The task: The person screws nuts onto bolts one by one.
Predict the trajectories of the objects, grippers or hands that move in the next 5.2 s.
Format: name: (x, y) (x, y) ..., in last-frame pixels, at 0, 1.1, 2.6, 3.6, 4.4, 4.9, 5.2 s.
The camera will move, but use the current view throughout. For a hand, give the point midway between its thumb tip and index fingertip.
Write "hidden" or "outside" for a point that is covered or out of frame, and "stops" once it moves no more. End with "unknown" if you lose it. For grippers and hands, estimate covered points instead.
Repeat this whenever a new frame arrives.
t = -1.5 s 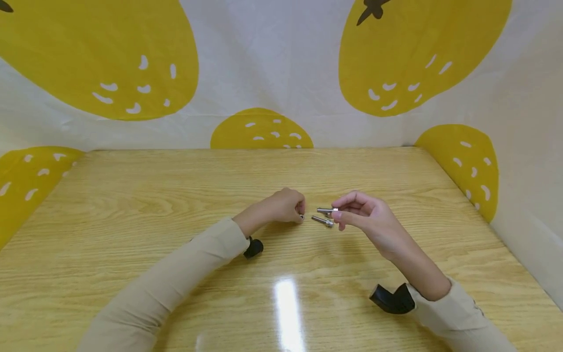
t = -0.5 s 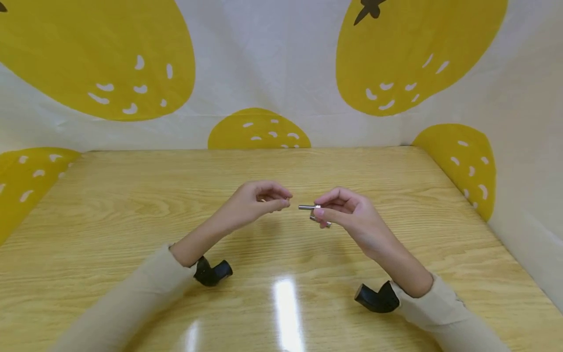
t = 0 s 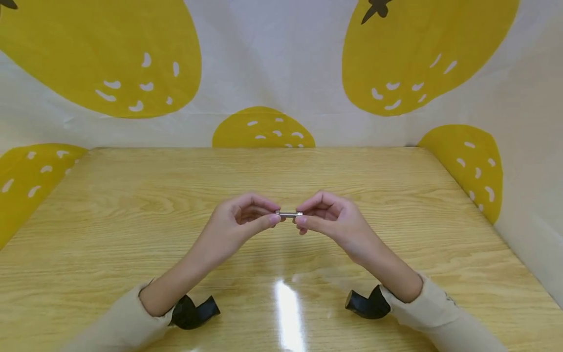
right hand: (298, 217) (294, 220) (296, 217) (292, 219) (289, 217) stops

